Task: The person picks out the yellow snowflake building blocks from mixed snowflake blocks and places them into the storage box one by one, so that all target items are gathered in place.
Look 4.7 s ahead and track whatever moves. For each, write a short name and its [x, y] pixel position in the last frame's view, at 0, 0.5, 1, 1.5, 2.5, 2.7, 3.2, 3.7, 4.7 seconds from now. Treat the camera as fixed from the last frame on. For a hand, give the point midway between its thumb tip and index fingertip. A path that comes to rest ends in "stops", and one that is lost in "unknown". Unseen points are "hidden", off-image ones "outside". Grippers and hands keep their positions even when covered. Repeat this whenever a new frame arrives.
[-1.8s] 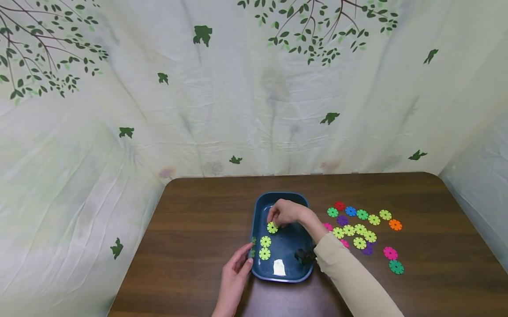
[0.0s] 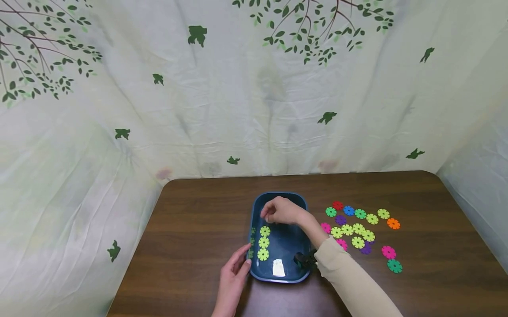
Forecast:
right hand: [257, 218] [257, 218] [267, 221] [284, 224] [322, 231] [327, 231] [329, 231] [328, 232] [326, 236]

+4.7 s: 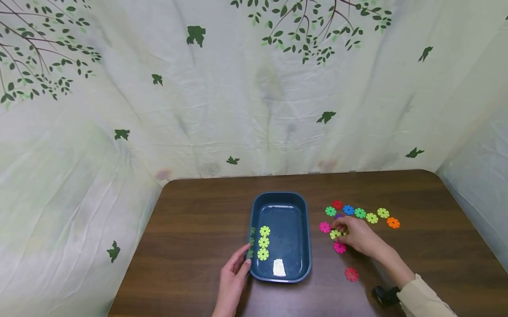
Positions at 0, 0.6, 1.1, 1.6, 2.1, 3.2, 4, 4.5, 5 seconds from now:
yellow snowflake block: [335, 234] [335, 235] [336, 235] [336, 231] [329, 227] [302, 213] [288, 217] [278, 215] [269, 214]
right hand: [326, 235] [326, 236] [326, 236] [329, 231] [321, 225] [293, 211] [279, 214] [270, 211] [263, 210]

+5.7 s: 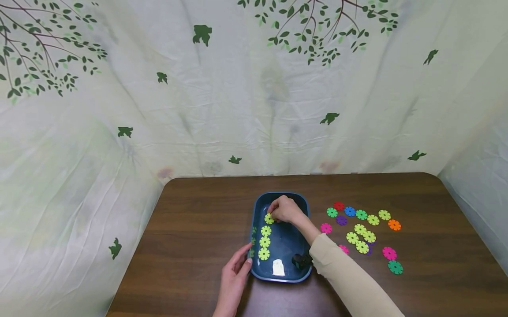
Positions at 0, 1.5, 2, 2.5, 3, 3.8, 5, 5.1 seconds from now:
right hand: [263, 215] [264, 212] [273, 218] [288, 224] [306, 229] [340, 240] [358, 235] [359, 235]

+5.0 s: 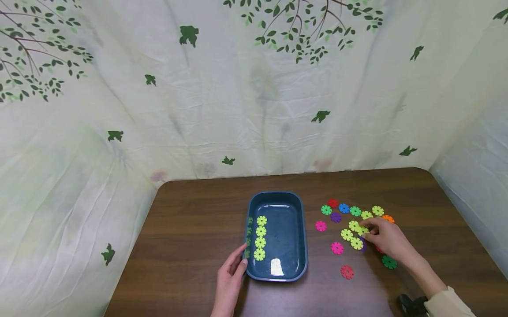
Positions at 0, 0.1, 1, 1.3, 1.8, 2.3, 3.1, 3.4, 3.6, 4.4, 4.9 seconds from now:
yellow snowflake block: [364, 232] [364, 232] [358, 228] [342, 228] [321, 226] [307, 224] [284, 221] [279, 222] [275, 221] [262, 215] [265, 214]
right hand: [353, 231] [353, 231] [350, 227] [335, 227] [313, 226] [300, 222] [275, 220] [271, 219] [267, 218] [255, 213] [259, 211]

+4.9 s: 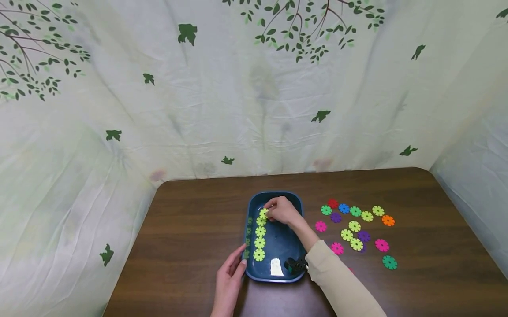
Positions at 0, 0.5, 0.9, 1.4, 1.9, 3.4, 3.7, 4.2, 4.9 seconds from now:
right hand: [258, 211] [261, 209] [260, 208] [259, 208] [258, 207] [284, 221] [295, 226] [316, 233] [345, 239]

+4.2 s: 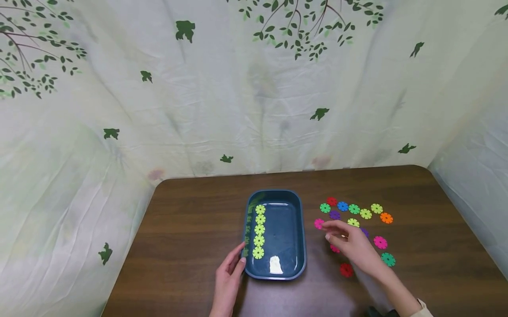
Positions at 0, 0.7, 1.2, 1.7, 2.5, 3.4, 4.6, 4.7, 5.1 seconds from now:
yellow snowflake block: [355, 241] [355, 241] [355, 241] [355, 241] [338, 234] [304, 225] [284, 238] [282, 238] [275, 237]
right hand: [315, 231] [344, 236] [344, 242] [344, 242] [331, 232] [296, 223] [274, 234] [272, 234] [265, 234]

